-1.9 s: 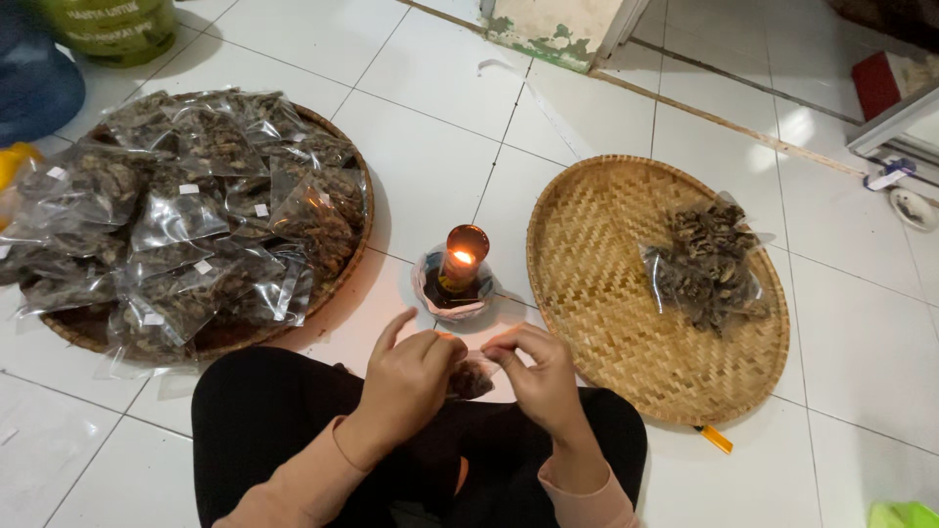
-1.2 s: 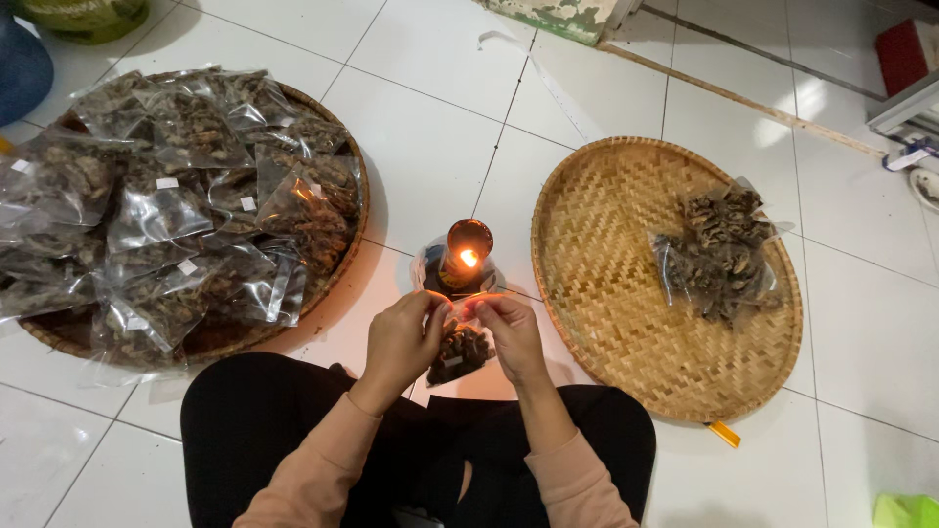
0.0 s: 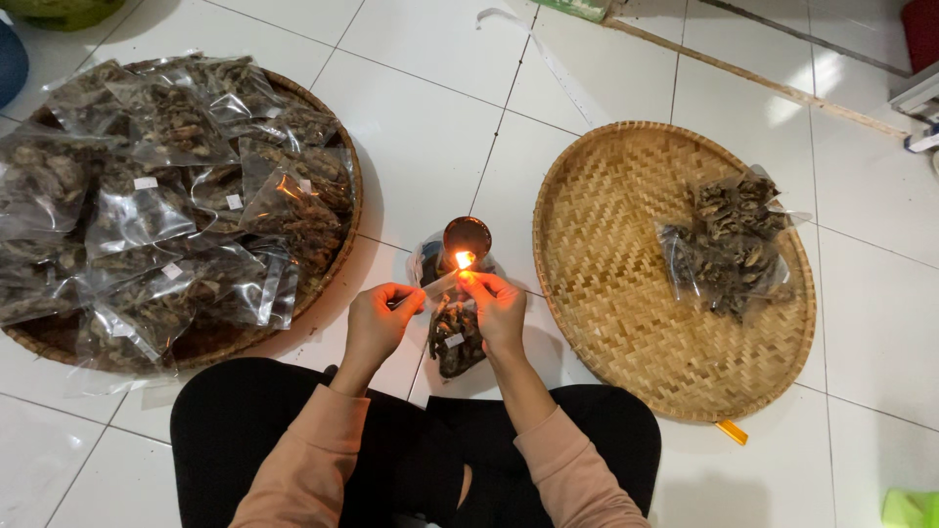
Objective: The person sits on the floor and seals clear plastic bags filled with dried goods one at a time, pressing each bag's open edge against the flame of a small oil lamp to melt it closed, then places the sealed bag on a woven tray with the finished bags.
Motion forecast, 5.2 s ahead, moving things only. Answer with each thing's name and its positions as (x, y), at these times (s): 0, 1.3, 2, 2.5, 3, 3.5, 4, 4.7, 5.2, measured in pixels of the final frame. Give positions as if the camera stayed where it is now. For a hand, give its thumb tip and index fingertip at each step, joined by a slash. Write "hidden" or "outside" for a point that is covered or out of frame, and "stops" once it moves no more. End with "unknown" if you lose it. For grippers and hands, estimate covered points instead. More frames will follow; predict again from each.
small clear bag of dried goods with white label: (456, 331) (462, 324) (466, 319) (470, 319) (475, 315) (478, 312) (482, 308) (492, 307) (499, 308)
left hand: (420, 294)/(418, 298) (434, 278)/(432, 283) (440, 274)/(440, 278) (440, 277)/(440, 280) (439, 274)/(438, 279) (439, 271)/(442, 273) (440, 269)/(444, 270) (451, 268)/(456, 271) (460, 269)/(464, 269)
right hand: (467, 278)/(461, 278) (484, 269)/(478, 272) (493, 267)/(487, 266) (499, 265)/(494, 265) (505, 263)/(501, 263) (508, 260)/(506, 259) (515, 257)/(512, 256) (530, 255)/(527, 257) (540, 256)/(536, 260)

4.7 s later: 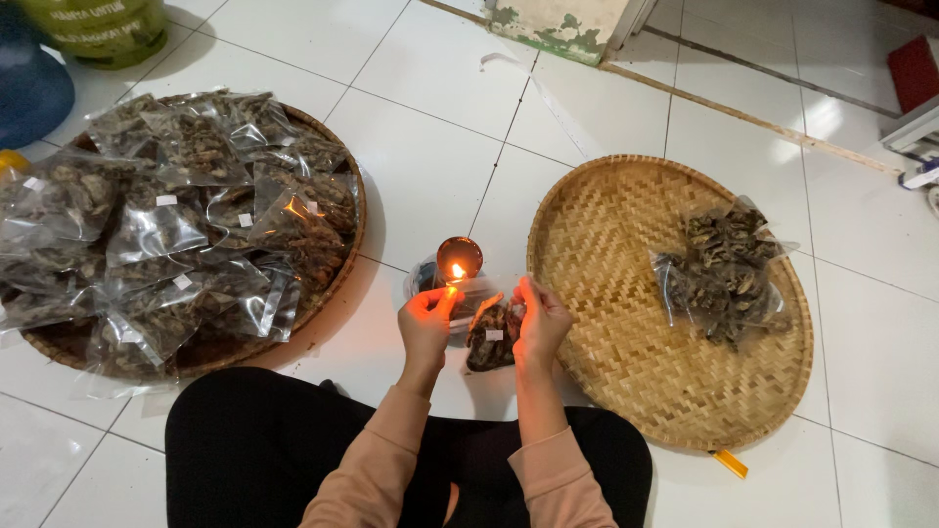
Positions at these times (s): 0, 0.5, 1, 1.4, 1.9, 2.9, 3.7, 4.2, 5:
small clear bag of dried goods with white label: (490, 330) (496, 331) (506, 329) (502, 329) (500, 330) (486, 332) (470, 333) (462, 338) (447, 341)
left hand: (450, 291)/(455, 294) (458, 292)/(463, 292) (463, 292)/(468, 290) (454, 294)/(460, 289) (452, 295)/(459, 291) (435, 299)/(441, 298) (417, 305)/(419, 305) (407, 311)/(409, 311) (388, 320)/(391, 321)
right hand: (527, 280)/(524, 282) (537, 281)/(533, 285) (546, 280)/(540, 285) (538, 279)/(535, 281) (534, 280)/(533, 280) (516, 279)/(512, 280) (494, 279)/(491, 278) (485, 283)/(480, 281) (464, 286)/(460, 292)

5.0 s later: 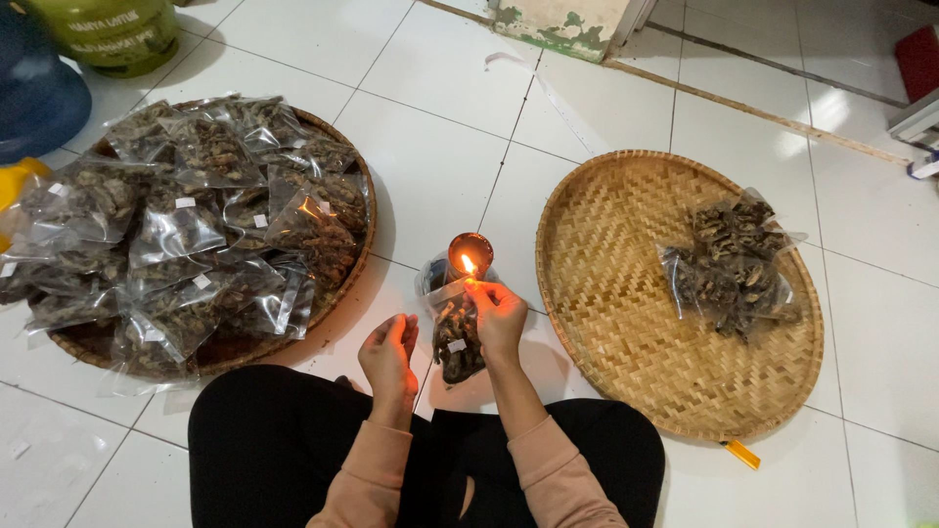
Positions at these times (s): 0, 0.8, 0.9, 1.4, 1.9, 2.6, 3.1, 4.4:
small clear bag of dried goods with white label: (458, 337) (465, 334) (469, 334) (478, 329) (490, 323) (504, 323) (512, 323) (519, 326)
left hand: (399, 318)/(402, 319) (410, 308)/(413, 309) (414, 306)/(416, 307) (426, 298)/(427, 298) (444, 289)/(447, 291) (462, 284)/(465, 286) (468, 285)/(473, 283) (475, 287)/(480, 287)
right hand: (473, 283)/(469, 289) (486, 277)/(483, 281) (490, 277)/(486, 279) (502, 274)/(499, 277) (518, 269)/(515, 274) (535, 266)/(531, 275) (545, 270)/(542, 279) (554, 270)/(549, 279)

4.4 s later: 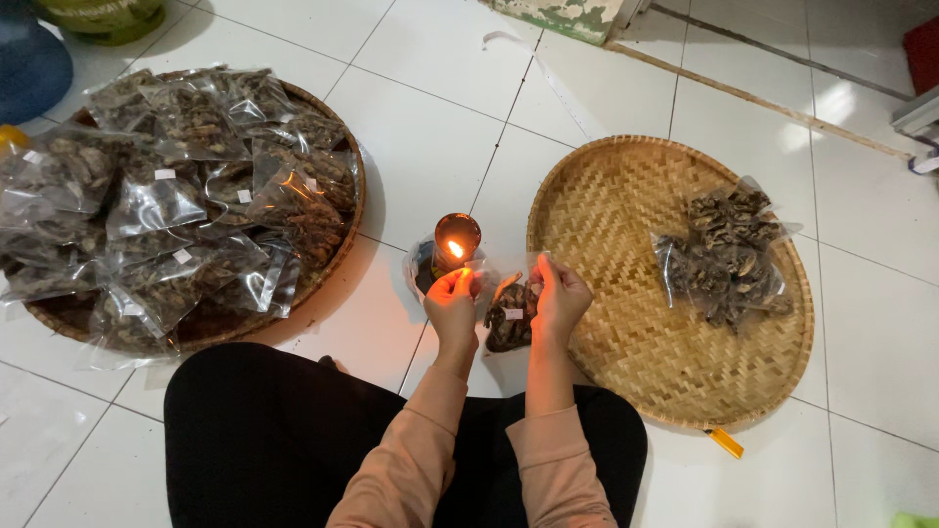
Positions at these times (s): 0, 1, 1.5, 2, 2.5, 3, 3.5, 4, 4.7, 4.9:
small clear bag of dried goods with white label: (509, 311) (507, 306) (500, 306) (490, 307) (479, 311) (462, 314) (449, 317) (448, 317) (485, 305) (499, 305)
left hand: (467, 271)/(472, 272) (462, 271)/(468, 271) (450, 273)/(456, 272) (436, 277)/(441, 274) (424, 282)/(426, 281) (406, 288)/(410, 287) (392, 292)/(397, 293) (392, 293)/(395, 294) (438, 267)/(442, 265) (454, 267)/(460, 266)
right hand: (546, 256)/(541, 265) (544, 248)/(538, 259) (534, 249)/(530, 254) (518, 252)/(514, 257) (504, 254)/(500, 257) (484, 259)/(481, 261) (470, 264)/(467, 267) (470, 263)/(466, 269) (518, 250)/(515, 255) (532, 250)/(529, 254)

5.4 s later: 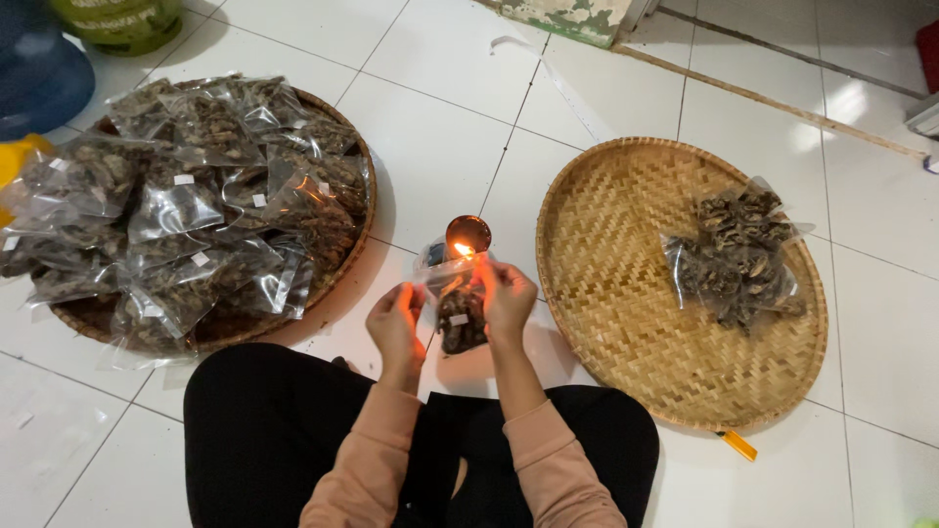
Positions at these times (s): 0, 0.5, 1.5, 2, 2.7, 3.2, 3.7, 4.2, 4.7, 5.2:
small clear bag of dried goods with white label: (461, 314) (407, 311) (440, 346) (422, 348) (217, 196) (264, 187) stops
clear bag of dried brown pieces: (742, 220) (742, 220) (742, 220) (742, 220) (742, 220) (742, 220) (743, 223) (705, 226) (584, 384) (483, 367)
left hand: (406, 285)/(408, 285) (370, 302)/(365, 304) (398, 320)/(397, 317) (385, 324)/(384, 307) (129, 181)/(154, 168) (223, 261)/(221, 264) (212, 272)/(206, 276) (212, 233)/(197, 232) (578, 448)/(554, 316) (517, 367)/(429, 302)
right hand: (485, 262)/(481, 266) (443, 315)/(468, 261) (511, 308)/(518, 300) (469, 317)/(470, 313) (703, 274)/(714, 259) (711, 317)/(727, 314) (660, 235)/(670, 224) (727, 213)/(740, 192) (637, 370)/(626, 363) (544, 402)/(533, 389)

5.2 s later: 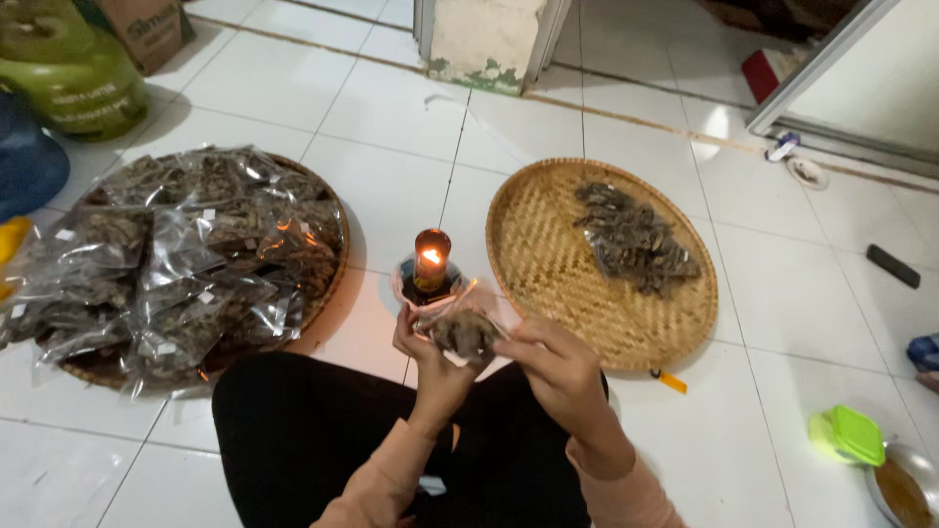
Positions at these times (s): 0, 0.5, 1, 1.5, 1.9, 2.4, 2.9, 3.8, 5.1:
clear bag of dried brown pieces: (464, 330) (447, 353) (430, 327) (428, 326) (423, 324) (430, 326) (418, 324) (419, 328) (455, 327)
left hand: (488, 351)/(407, 309) (404, 316)/(442, 308) (386, 316)/(417, 294) (388, 319)/(420, 299) (381, 317)/(414, 298) (412, 326)/(436, 307) (391, 320)/(427, 302) (423, 325)/(437, 317) (398, 340)/(430, 323)
right hand: (513, 354)/(503, 342) (497, 382)/(485, 373) (493, 377)/(483, 350) (484, 380)/(466, 360) (507, 381)/(498, 362) (487, 349)/(476, 317) (465, 378)/(452, 334) (477, 339)/(460, 319) (503, 305)/(494, 311)

